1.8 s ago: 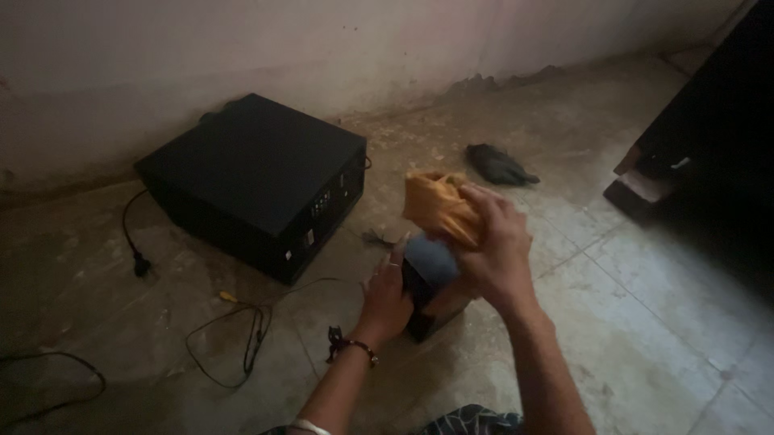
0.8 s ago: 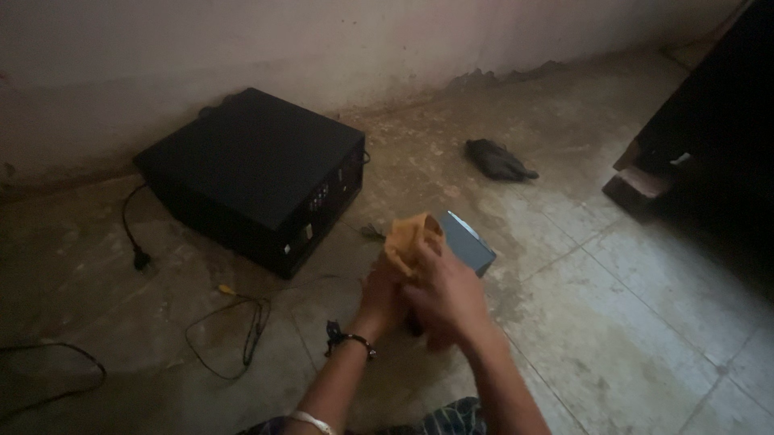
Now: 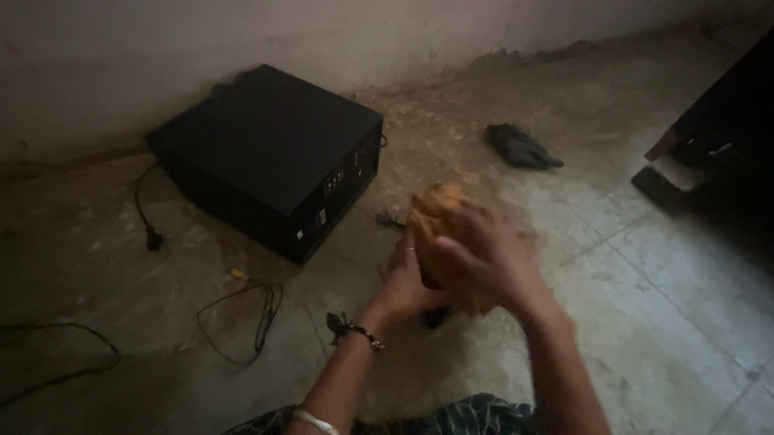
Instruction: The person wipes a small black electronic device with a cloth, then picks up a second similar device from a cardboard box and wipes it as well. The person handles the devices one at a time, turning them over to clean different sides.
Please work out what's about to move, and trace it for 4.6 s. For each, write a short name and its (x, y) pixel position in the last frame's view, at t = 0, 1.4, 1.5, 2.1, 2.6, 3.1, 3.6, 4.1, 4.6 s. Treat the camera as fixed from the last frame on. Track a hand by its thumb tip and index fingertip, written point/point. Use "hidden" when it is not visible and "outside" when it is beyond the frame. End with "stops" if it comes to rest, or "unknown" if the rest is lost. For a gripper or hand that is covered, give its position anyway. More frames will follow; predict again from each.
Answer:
orange cloth: (440, 236) (496, 253) (498, 256) (523, 195) (455, 230) (446, 224) (472, 210) (434, 230) (463, 214)
small black speaker: (440, 273) (449, 254) (450, 254) (450, 253) (443, 269) (438, 270) (441, 257) (452, 257) (439, 260)
left hand: (458, 304)/(409, 221) (466, 294)/(407, 215) (465, 294)/(407, 216) (467, 295)/(405, 214) (467, 290)/(407, 214) (468, 297)/(395, 219) (460, 296)/(406, 224) (448, 279)/(423, 245) (466, 294)/(400, 227)
right hand: (441, 243)/(449, 215) (499, 234)/(513, 226) (500, 235)/(514, 229) (554, 195)/(557, 182) (479, 242)/(486, 218) (428, 240)/(430, 215) (466, 228)/(469, 211) (417, 250)/(415, 234) (456, 229)/(456, 214)

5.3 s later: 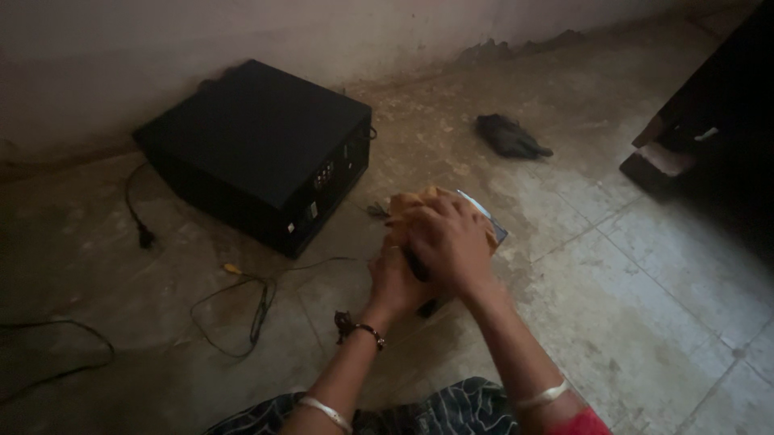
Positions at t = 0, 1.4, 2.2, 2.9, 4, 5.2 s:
orange cloth: (432, 215) (433, 218) (446, 221) (456, 203) (511, 205) (482, 223)
left hand: (452, 282)/(408, 232) (452, 291)/(414, 236) (452, 290)/(397, 222) (456, 286)/(396, 220) (454, 292)/(396, 226) (466, 283)/(415, 210)
right hand: (413, 234)/(410, 213) (413, 241)/(407, 221) (429, 244)/(430, 223) (450, 219)/(450, 202) (510, 203)/(520, 192) (486, 231)/(494, 216)

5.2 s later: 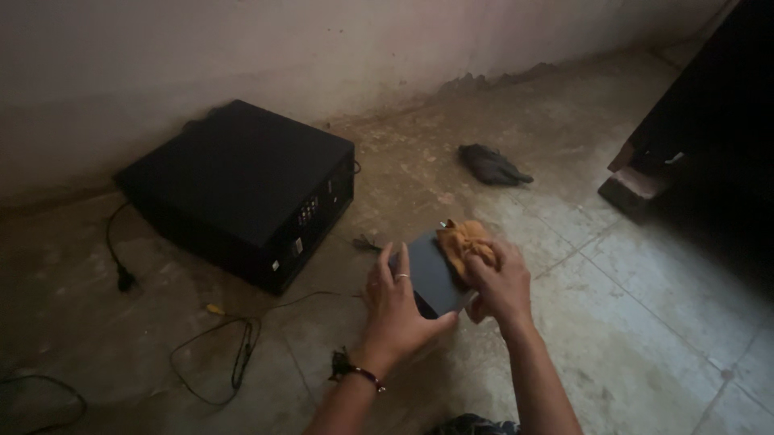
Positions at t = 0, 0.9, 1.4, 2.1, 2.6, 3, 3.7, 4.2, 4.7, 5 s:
orange cloth: (467, 251) (468, 308) (421, 257) (465, 299) (431, 288) (467, 320) (425, 271) (436, 289) (457, 270) (406, 265)
small black speaker: (432, 278) (411, 305) (397, 315) (398, 313) (393, 311) (397, 311) (392, 309) (392, 310) (402, 309) (391, 313)
left hand: (454, 315)/(399, 243) (432, 332)/(412, 232) (422, 266)/(391, 241) (393, 280)/(387, 255) (408, 262)/(395, 249) (405, 264)/(393, 244) (402, 256)/(392, 242) (392, 254)/(384, 244) (399, 258)/(389, 248) (390, 257)/(383, 254)
right hand: (471, 260)/(479, 244) (466, 308)/(462, 298) (422, 268)/(417, 247) (472, 298)/(472, 285) (425, 298)/(424, 275) (463, 332)/(449, 309) (419, 275)/(421, 256) (438, 297)/(438, 273) (460, 274)/(468, 253) (409, 270)/(411, 244)

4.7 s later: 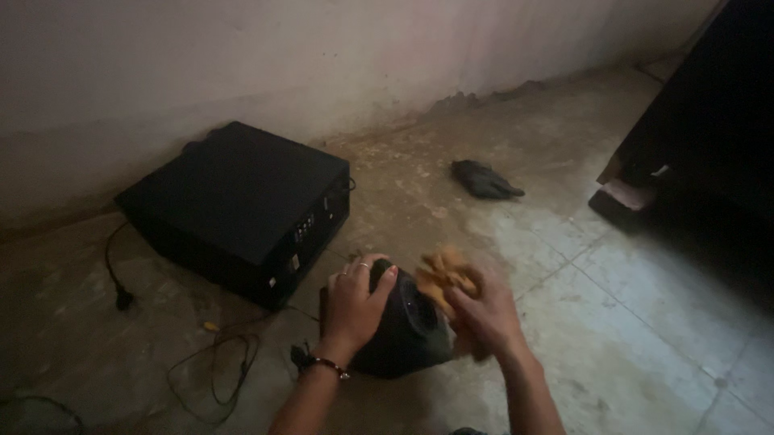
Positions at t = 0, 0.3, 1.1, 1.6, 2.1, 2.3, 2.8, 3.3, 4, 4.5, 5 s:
orange cloth: (447, 284) (398, 279) (464, 308) (415, 305) (417, 306) (418, 307) (428, 298) (414, 292) (442, 312) (425, 290) (462, 324)
right hand: (451, 288)/(457, 267) (401, 284)/(402, 259) (467, 305)/(459, 294) (407, 312)/(402, 289) (408, 314)/(405, 294) (420, 321)/(406, 296) (426, 294)/(424, 281) (401, 313)/(402, 281) (431, 329)/(430, 313) (421, 305)/(417, 284) (450, 323)/(445, 318)

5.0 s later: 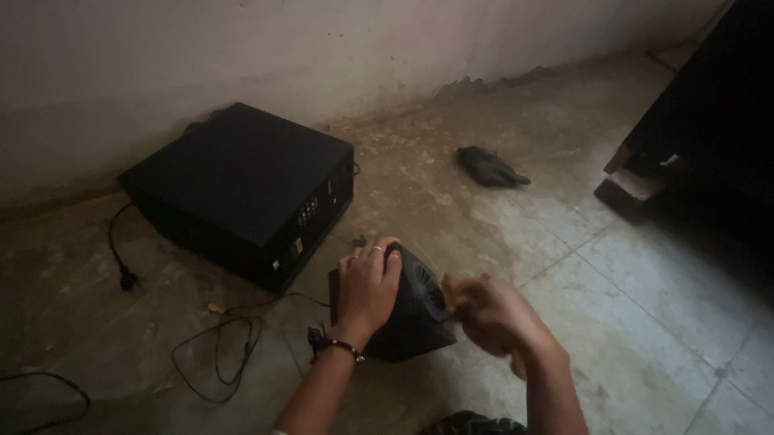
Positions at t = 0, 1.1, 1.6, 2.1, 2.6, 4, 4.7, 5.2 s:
orange cloth: (469, 308) (474, 333) (420, 274) (442, 277) (458, 312) (456, 301) (409, 250) (451, 287)
right hand: (457, 306)/(452, 302) (456, 310)/(457, 305) (414, 268)/(413, 244) (437, 280)/(437, 263) (452, 297)/(449, 294) (449, 294)/(456, 281) (398, 265)/(398, 242) (445, 290)/(452, 278)

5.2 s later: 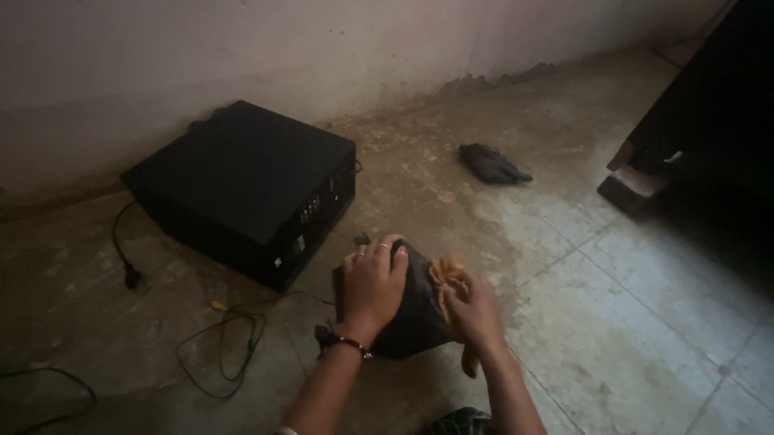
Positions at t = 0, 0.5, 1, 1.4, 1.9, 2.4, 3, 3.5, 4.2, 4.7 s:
orange cloth: (451, 288) (442, 276) (423, 265) (449, 289) (444, 278) (423, 267) (464, 305) (454, 299) (419, 255) (440, 274)
right hand: (445, 290)/(451, 278) (429, 279)/(435, 269) (418, 269)/(420, 258) (445, 290)/(452, 278) (433, 282)/(439, 273) (417, 273)/(422, 261) (460, 311)/(466, 287) (445, 312)/(449, 282) (429, 263)/(437, 248) (439, 288)/(446, 269)

